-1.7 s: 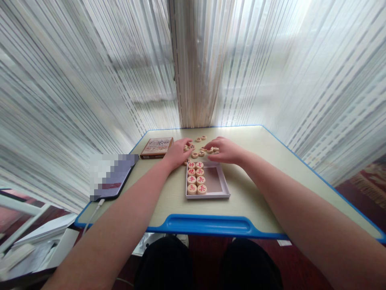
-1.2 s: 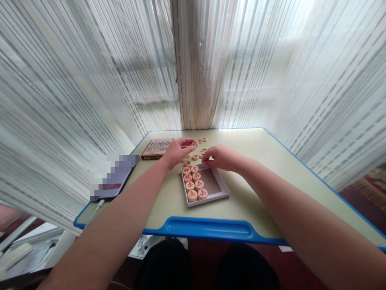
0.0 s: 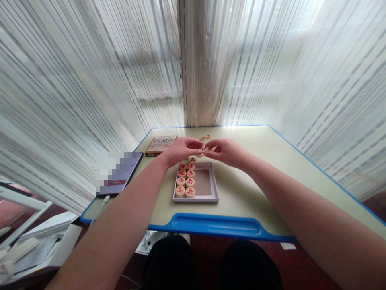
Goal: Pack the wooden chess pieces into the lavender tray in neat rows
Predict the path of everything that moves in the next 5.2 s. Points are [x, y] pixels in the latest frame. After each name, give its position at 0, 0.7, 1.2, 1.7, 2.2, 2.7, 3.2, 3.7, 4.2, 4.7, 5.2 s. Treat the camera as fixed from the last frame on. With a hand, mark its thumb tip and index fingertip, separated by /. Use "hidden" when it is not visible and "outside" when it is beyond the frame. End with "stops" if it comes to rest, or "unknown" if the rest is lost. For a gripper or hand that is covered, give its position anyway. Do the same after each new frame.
round wooden chess piece with black character: [206, 150] [208, 179] [207, 172] [206, 172] [218, 138] [218, 139] [217, 140] [220, 147] [221, 152] [208, 154] [206, 171]
round wooden chess piece with black character: [203, 148] [199, 151] [197, 149] [193, 144] [193, 147] [194, 148] [195, 147] [206, 142] [199, 139] [196, 138] [201, 142]
left hand: [204, 153]/[205, 145] [198, 151]/[201, 148] [196, 150]/[200, 148] [192, 144]/[195, 144] [194, 152]/[195, 151] [193, 151]/[197, 151] [196, 150]/[199, 147] [207, 147]/[207, 146] [200, 142]/[198, 143] [196, 140]/[196, 141] [200, 145]/[200, 145]
right hand: [205, 153]/[204, 151] [210, 174]/[205, 171] [210, 173]/[205, 175] [207, 175]/[207, 172] [216, 135]/[216, 138] [225, 134]/[226, 137] [215, 140]/[215, 139] [208, 147]/[205, 132] [220, 148]/[220, 149] [208, 156]/[205, 152] [206, 170]/[204, 169]

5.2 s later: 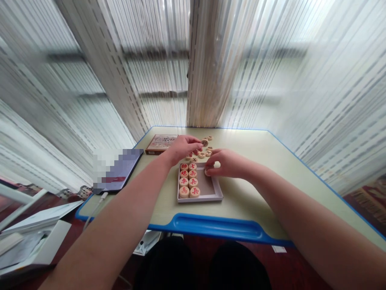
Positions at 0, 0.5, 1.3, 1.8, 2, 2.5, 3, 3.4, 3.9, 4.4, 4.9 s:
round wooden chess piece with black character: [204, 143] [205, 142] [205, 144] [205, 144] [204, 144] [205, 144] [207, 144] [209, 146] [211, 165] stops
left hand: [203, 145]/[203, 145] [204, 145]/[203, 146] [203, 146]/[203, 146] [203, 147]/[203, 147] [203, 146]/[203, 147] [203, 147]/[203, 147] [205, 148]/[205, 148] [208, 150]/[207, 152] [202, 156]/[205, 156] [200, 161]/[200, 165] [201, 161]/[201, 164]
right hand: [208, 171]/[206, 169] [206, 175]/[210, 170] [211, 170]/[207, 171] [211, 169]/[209, 169] [211, 169]/[209, 169] [211, 170]/[208, 170] [213, 151]/[212, 147] [209, 150]/[207, 144] [212, 169]/[211, 166] [211, 168]/[208, 167] [209, 167]/[209, 165]

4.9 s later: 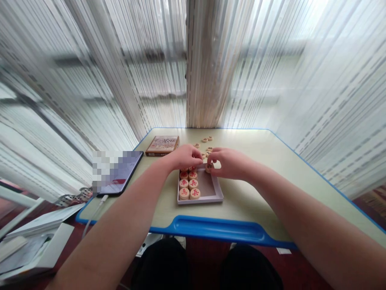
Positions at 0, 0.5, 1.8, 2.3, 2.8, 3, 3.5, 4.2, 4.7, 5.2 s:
round wooden chess piece with black character: hidden hidden [216, 152] [219, 153] [210, 144] [210, 146] [208, 145] [205, 146] [203, 148] [207, 147]
left hand: [201, 162]/[201, 166] [201, 163]/[202, 165] [190, 151]/[196, 150] [190, 154]/[197, 156] [207, 151]/[205, 146] [207, 152]/[205, 147] [206, 149]/[208, 144] [206, 151]/[209, 146] [205, 153]/[205, 145] [210, 150]/[208, 147]
right hand: [209, 169]/[209, 166] [209, 169]/[208, 166] [215, 153]/[211, 150] [217, 154]/[214, 153] [207, 148]/[211, 143] [210, 146]/[211, 142] [208, 147]/[212, 142] [217, 134]/[217, 139] [217, 143]/[215, 144] [210, 149]/[209, 148]

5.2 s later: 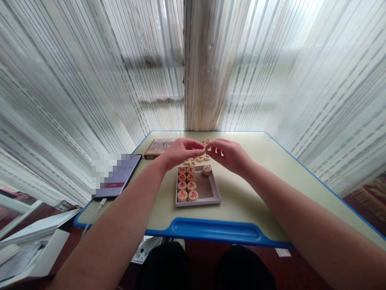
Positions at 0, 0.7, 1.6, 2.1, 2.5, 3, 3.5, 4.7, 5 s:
round wooden chess piece with black character: [204, 149] [211, 178] [210, 185] [210, 179] stops
left hand: [207, 152]/[205, 149] [213, 185]/[209, 177] [210, 188]/[210, 186] [210, 182]/[202, 182] [210, 180]/[199, 180] [204, 175]/[199, 175] [193, 159]/[192, 161] [194, 155]/[193, 157] [195, 156]/[193, 158]
right hand: [207, 151]/[206, 151] [216, 149]/[215, 153] [216, 147]/[216, 153] [216, 146]/[216, 153] [215, 147]/[216, 154] [210, 162]/[206, 163] [203, 170]/[197, 170] [197, 175]/[192, 175] [199, 172]/[193, 172]

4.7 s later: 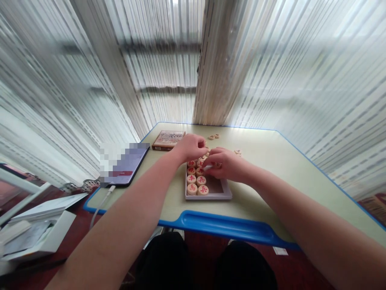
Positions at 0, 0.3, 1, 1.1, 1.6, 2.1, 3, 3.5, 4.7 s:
left hand: [205, 149]/[202, 151] [205, 150]/[202, 152] [203, 149]/[202, 150] [202, 148]/[202, 149] [203, 148]/[202, 150] [204, 149]/[202, 150] [203, 149]/[201, 151] [202, 149]/[201, 152] [196, 150]/[194, 155]
right hand: [207, 170]/[202, 169] [209, 166]/[202, 166] [207, 162]/[205, 163] [211, 163]/[208, 164] [215, 162]/[210, 164] [218, 165]/[211, 165] [220, 173]/[212, 164] [220, 176]/[214, 176] [228, 152]/[224, 152]

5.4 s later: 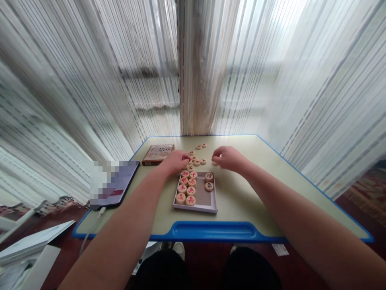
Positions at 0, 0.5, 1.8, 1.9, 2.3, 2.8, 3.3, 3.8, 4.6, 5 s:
left hand: [187, 160]/[191, 160] [182, 157]/[190, 159] [185, 157]/[189, 157] [183, 156]/[189, 156] [183, 160]/[190, 158] [189, 160]/[191, 158] [183, 157]/[191, 154] [178, 158]/[189, 153] [188, 159]/[197, 158] [194, 152]/[195, 152]
right hand: [215, 159]/[213, 162] [214, 172]/[212, 172] [217, 158]/[213, 155] [218, 158]/[213, 154] [215, 157]/[214, 155] [216, 160]/[209, 158] [214, 159]/[208, 157] [216, 158]/[208, 154] [215, 158]/[203, 160] [223, 157]/[213, 150]

